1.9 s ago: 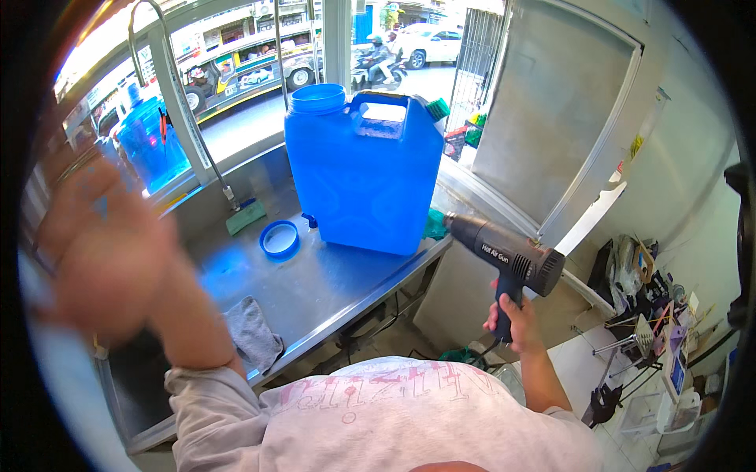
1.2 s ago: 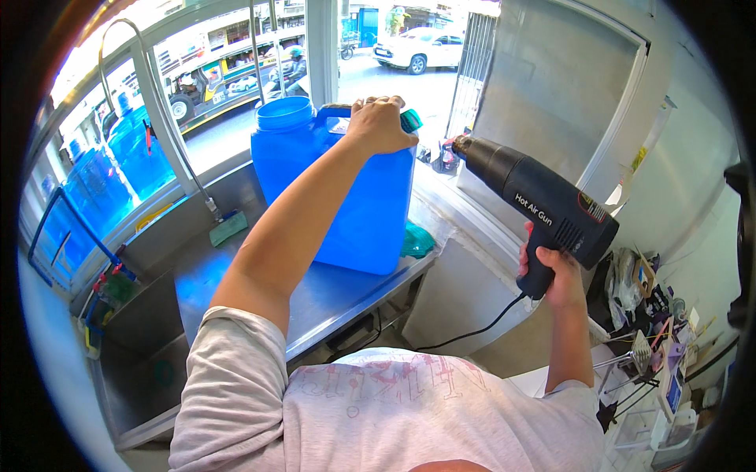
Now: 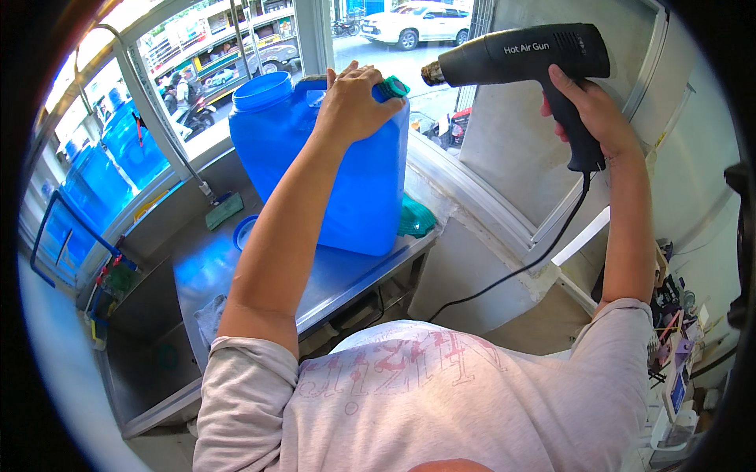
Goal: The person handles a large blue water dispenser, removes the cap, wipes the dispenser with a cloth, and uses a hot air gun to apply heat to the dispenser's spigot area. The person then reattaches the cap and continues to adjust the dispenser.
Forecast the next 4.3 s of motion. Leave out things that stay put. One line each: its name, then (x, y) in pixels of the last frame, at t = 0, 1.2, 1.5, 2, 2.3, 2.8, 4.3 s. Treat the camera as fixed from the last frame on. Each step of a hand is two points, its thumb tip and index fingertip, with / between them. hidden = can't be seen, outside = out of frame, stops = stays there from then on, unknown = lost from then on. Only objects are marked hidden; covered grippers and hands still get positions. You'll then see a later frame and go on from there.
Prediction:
black hot air gun: (537, 57) (497, 26) (517, 36) (543, 120) (551, 201) (535, 258) (432, 260)
left hand: (399, 102)/(377, 77) (397, 107)/(354, 55) (395, 106)/(352, 54) (368, 92)/(357, 66) (370, 211)/(363, 189) (418, 250)/(417, 237) (265, 252)/(256, 251)
right hand: (548, 67)/(549, 98) (518, 22)/(533, 52) (523, 49)/(541, 78) (545, 153)/(538, 152) (534, 230)/(530, 202) (519, 285)/(509, 286) (426, 295)/(422, 297)

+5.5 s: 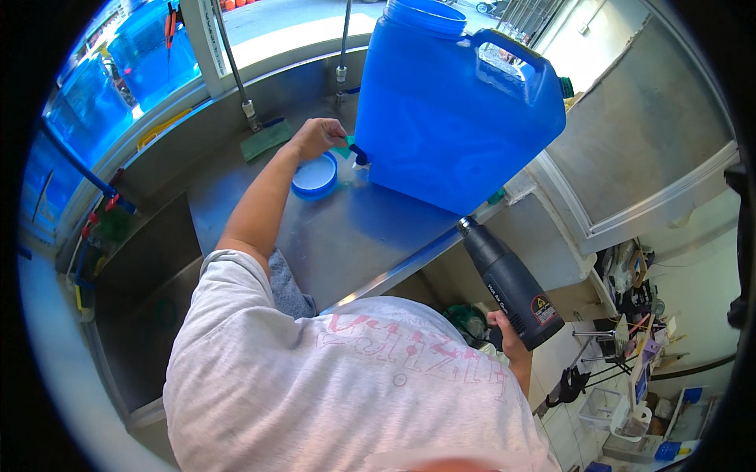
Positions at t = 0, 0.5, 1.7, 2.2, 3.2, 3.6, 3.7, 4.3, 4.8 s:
black hot air gun: (510, 286) (506, 282) (503, 286) (501, 285) (498, 281) (496, 273) (489, 272) (425, 245) (408, 234)
green plastic shrink seal: (344, 146) (349, 148) (351, 157) (355, 156) (358, 162) (360, 159) (358, 160) stops
left hand: (343, 143)/(346, 137) (346, 146)/(345, 144) (348, 175)/(344, 158) (352, 172)/(351, 159) (355, 173)/(365, 146) (363, 164)/(369, 147) (365, 160)/(371, 147) (368, 150)/(373, 148) (370, 151)/(377, 147)
right hand: (493, 316)/(496, 309) (489, 313)/(494, 306) (487, 315)/(495, 307) (485, 315)/(494, 306) (484, 311)/(493, 298) (481, 306)/(492, 293) (476, 308)/(487, 294) (423, 295)/(435, 254) (409, 279)/(429, 242)

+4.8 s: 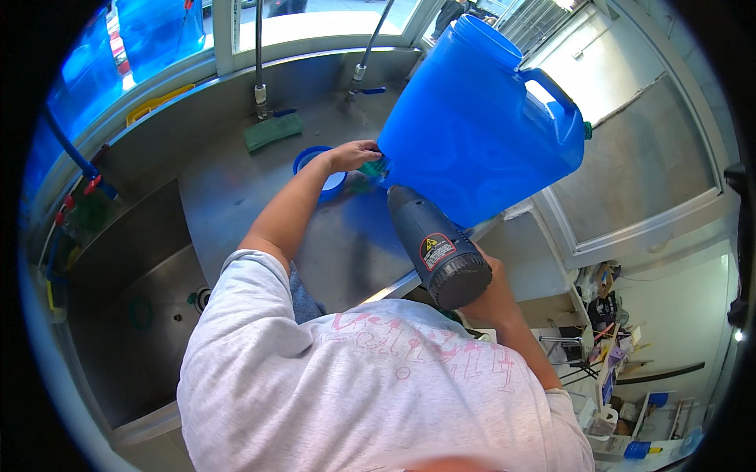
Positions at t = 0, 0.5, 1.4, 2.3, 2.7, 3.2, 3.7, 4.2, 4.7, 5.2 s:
black hot air gun: (437, 248) (420, 242) (375, 222) (386, 165) (325, 107) (370, 130) (427, 243) (250, 246) (230, 227) (231, 229)
left hand: (379, 155)/(383, 152) (377, 153)/(380, 154) (377, 149)/(377, 155) (368, 132)/(378, 151) (335, 124)/(339, 131) (280, 220)/(271, 213) (306, 314)/(290, 293) (291, 333)/(276, 320) (295, 341)/(282, 330) (293, 340)/(274, 324)
right hand: (436, 290)/(456, 256) (425, 282)/(443, 249) (399, 251)/(407, 225) (399, 198)/(418, 174) (348, 131)/(372, 116) (410, 158)/(418, 141) (415, 292)/(409, 267) (284, 272)/(267, 227) (268, 276)/(253, 227) (533, 53)/(530, 42)

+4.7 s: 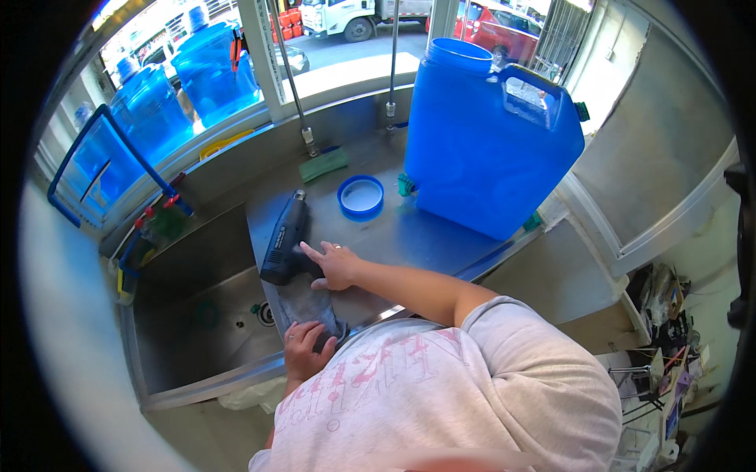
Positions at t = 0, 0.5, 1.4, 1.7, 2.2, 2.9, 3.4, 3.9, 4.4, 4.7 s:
left hand: (332, 340)/(321, 329) (330, 340)/(316, 324) (368, 311)/(341, 292) (356, 306)/(326, 290) (352, 304)/(322, 291) (353, 301)/(328, 289) (364, 301)/(340, 285) (368, 299)/(344, 283) stops
right hand: (314, 283)/(304, 241) (495, 52)/(493, 42) (483, 77)/(501, 71) (482, 75)/(499, 68) (481, 76)/(496, 66) (477, 62)/(496, 75) (491, 55)/(503, 72) (494, 58)/(504, 66) (493, 55)/(507, 69) (487, 52)/(507, 73)

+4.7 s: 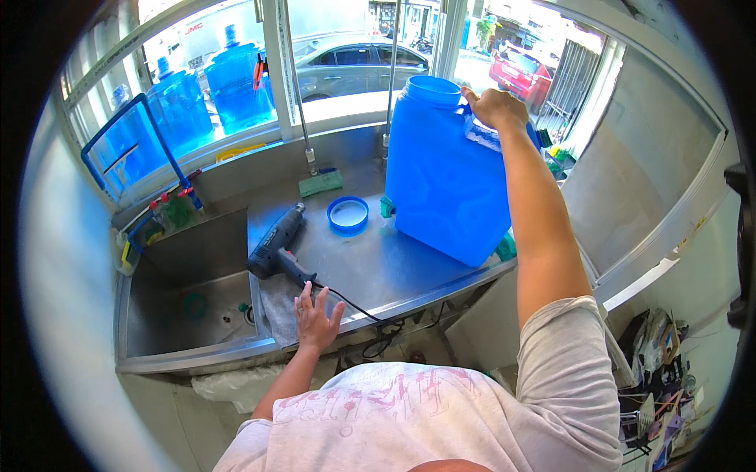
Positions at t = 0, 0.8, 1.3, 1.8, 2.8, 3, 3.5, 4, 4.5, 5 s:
left hand: (341, 306)/(324, 289) (340, 308)/(323, 291) (334, 308)/(319, 294) (317, 308)/(315, 313) (328, 304)/(316, 292) (362, 286)/(348, 266) (392, 290)/(379, 261) (386, 292)/(377, 262) (384, 292)/(374, 261) (383, 291)/(374, 270)
right hand: (463, 87)/(485, 108) (467, 93)/(484, 105) (463, 94)/(480, 108) (461, 95)/(478, 110) (457, 89)/(479, 104) (460, 88)/(483, 81) (456, 90)/(477, 90) (454, 107)/(474, 94) (451, 107)/(471, 99) (451, 108)/(461, 93)

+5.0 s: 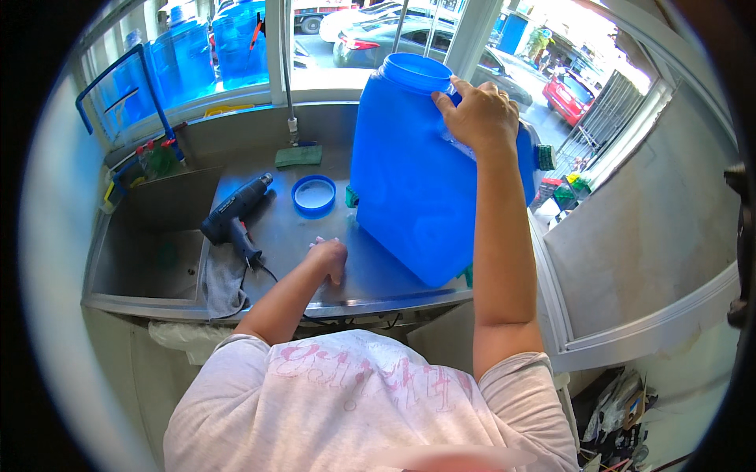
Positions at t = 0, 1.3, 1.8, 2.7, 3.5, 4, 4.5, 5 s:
left hand: (334, 284)/(333, 258) (332, 281)/(332, 260) (334, 282)/(334, 255) (333, 283)/(334, 262) (333, 284)/(333, 262) (332, 283)/(331, 249) (332, 282)/(332, 242) (332, 282)/(332, 243)

